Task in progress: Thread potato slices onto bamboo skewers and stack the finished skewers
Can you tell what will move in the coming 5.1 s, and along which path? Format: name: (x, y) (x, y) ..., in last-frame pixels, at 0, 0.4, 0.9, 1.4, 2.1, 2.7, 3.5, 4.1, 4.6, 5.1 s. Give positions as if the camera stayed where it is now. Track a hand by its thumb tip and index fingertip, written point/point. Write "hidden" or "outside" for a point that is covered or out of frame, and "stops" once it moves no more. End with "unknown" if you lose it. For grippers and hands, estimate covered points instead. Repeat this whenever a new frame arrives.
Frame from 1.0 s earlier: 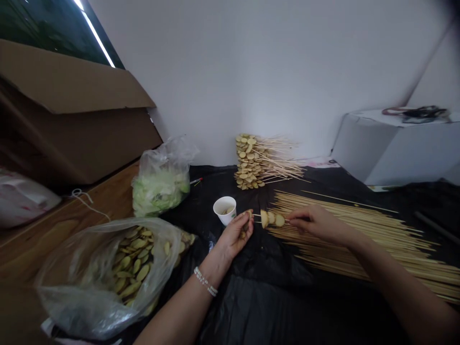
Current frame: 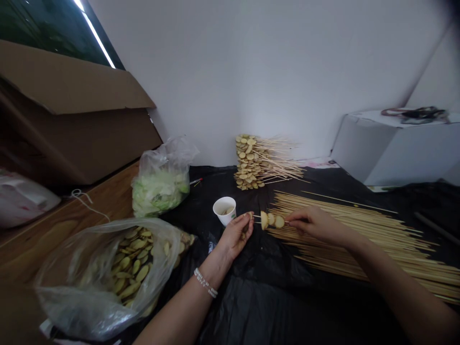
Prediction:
right hand: (291, 224)/(285, 230) (292, 223)/(284, 230) (289, 225)/(281, 229) (288, 222)/(283, 228) (283, 224)/(285, 235) (282, 225)/(285, 236) (286, 225)/(290, 235) (281, 225)/(283, 235) stops

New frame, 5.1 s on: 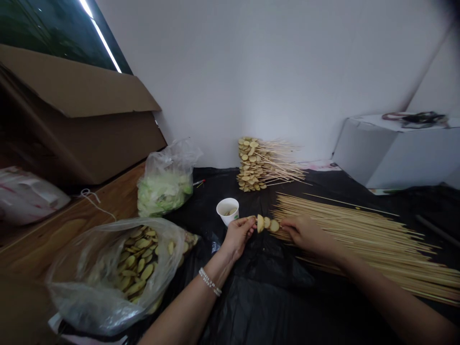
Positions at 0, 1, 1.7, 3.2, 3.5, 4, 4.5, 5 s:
bamboo skewer with several potato slices: (273, 225) (275, 225) (276, 226) (275, 166) (261, 143) stops
left hand: (257, 218)/(257, 222) (259, 218)/(256, 229) (261, 221)/(258, 232) (259, 215)/(264, 233) stops
right hand: (282, 227)/(285, 238) (285, 226)/(286, 237) (286, 227)/(289, 238) (284, 169)/(282, 171) (267, 142)/(266, 142) (262, 140)/(262, 142) (271, 153)/(273, 158) (269, 155)/(273, 159)

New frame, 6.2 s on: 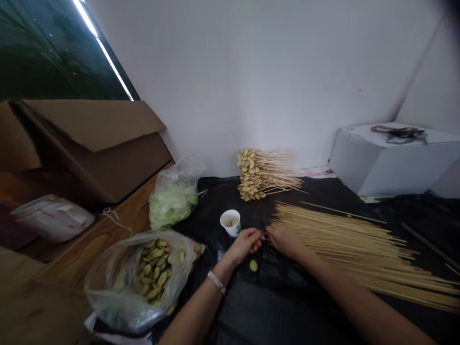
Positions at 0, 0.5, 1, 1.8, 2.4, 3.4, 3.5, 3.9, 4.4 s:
clear plastic bag of potato slices: (142, 278) (142, 278) (142, 278) (137, 271) (133, 265) (158, 267) stops
left hand: (263, 231)/(264, 239) (259, 261)/(255, 257) (258, 265)/(249, 267) unknown

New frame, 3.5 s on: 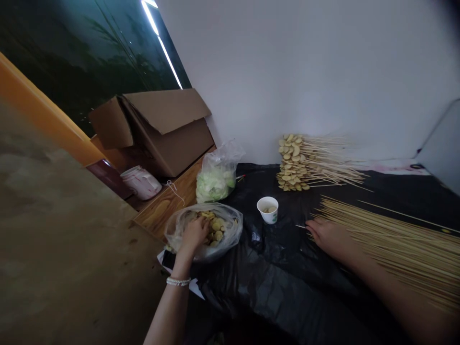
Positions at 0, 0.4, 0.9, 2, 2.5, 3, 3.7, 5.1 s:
round potato slice: hidden hidden hidden hidden (255, 188) (260, 189) (286, 203) (296, 215)
left hand: (208, 221)/(207, 219) (221, 224)/(215, 217) (222, 223)/(218, 217) (208, 207)/(210, 208) (250, 178)/(253, 181) (264, 184)/(265, 183) (294, 198)/(292, 196) (301, 214)/(296, 215)
right hand: (309, 227)/(309, 229) (308, 227)/(308, 228) (308, 226)/(308, 229) (308, 226)/(307, 228) (308, 226)/(308, 229) (308, 225)/(308, 228) (309, 225)/(308, 228) (332, 216)/(332, 221)

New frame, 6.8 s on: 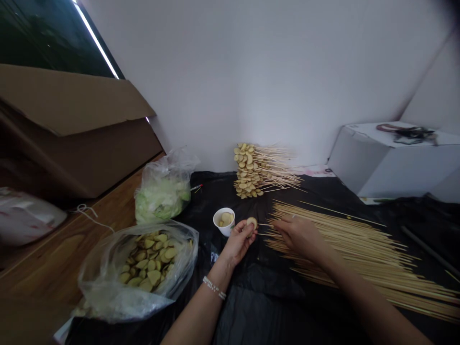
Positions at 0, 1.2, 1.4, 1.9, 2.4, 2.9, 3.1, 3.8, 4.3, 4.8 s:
thin bamboo skewer: (290, 231) (288, 236) (288, 236) (288, 239) (288, 233) (289, 235) (288, 236) (289, 234) (288, 238) (282, 238)
left hand: (254, 226)/(251, 224) (258, 227)/(256, 230) (258, 228)/(257, 229) (260, 230)/(259, 231) (256, 225)/(258, 228) (257, 226)/(258, 229) (259, 228)/(260, 230) (256, 224)/(259, 229) (255, 224)/(258, 229) (259, 226)/(262, 231)
right hand: (278, 228)/(276, 230) (279, 233)/(274, 236) (276, 232)/(275, 238) (273, 232)/(274, 240) (275, 228)/(275, 234) (278, 232)/(272, 235) stops

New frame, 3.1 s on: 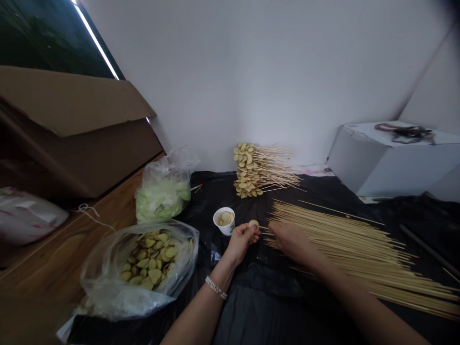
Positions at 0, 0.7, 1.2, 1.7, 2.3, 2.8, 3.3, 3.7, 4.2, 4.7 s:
round potato slice: (254, 225) (254, 225) (253, 225) (258, 226) (260, 228) (263, 226) (270, 230) (274, 229) (274, 229) hidden
thin bamboo skewer: (287, 235) (288, 233) (287, 236) (282, 237) (279, 237) (283, 241) (290, 245) (296, 246) (296, 246) hidden
black smartphone: (433, 244) (433, 244) (433, 244) (433, 244) (433, 244) (440, 245) (445, 246) (443, 240) (381, 226) (272, 227)
left hand: (258, 227)/(260, 229) (256, 223)/(259, 228) (254, 223)/(258, 228) (258, 225)/(262, 230) (261, 226)/(264, 232) (264, 226)/(259, 224) (261, 226)/(262, 226) (255, 223)/(258, 228) (268, 235)/(276, 227) (254, 227)/(276, 224)
right hand: (276, 233)/(272, 236) (271, 227)/(271, 232) (274, 229)/(273, 236) (272, 232)/(270, 236) (270, 233)/(267, 237) (346, 210)/(342, 211) (445, 258)/outside (447, 253)/outside (379, 241)/(393, 214) (270, 245)/(287, 216)

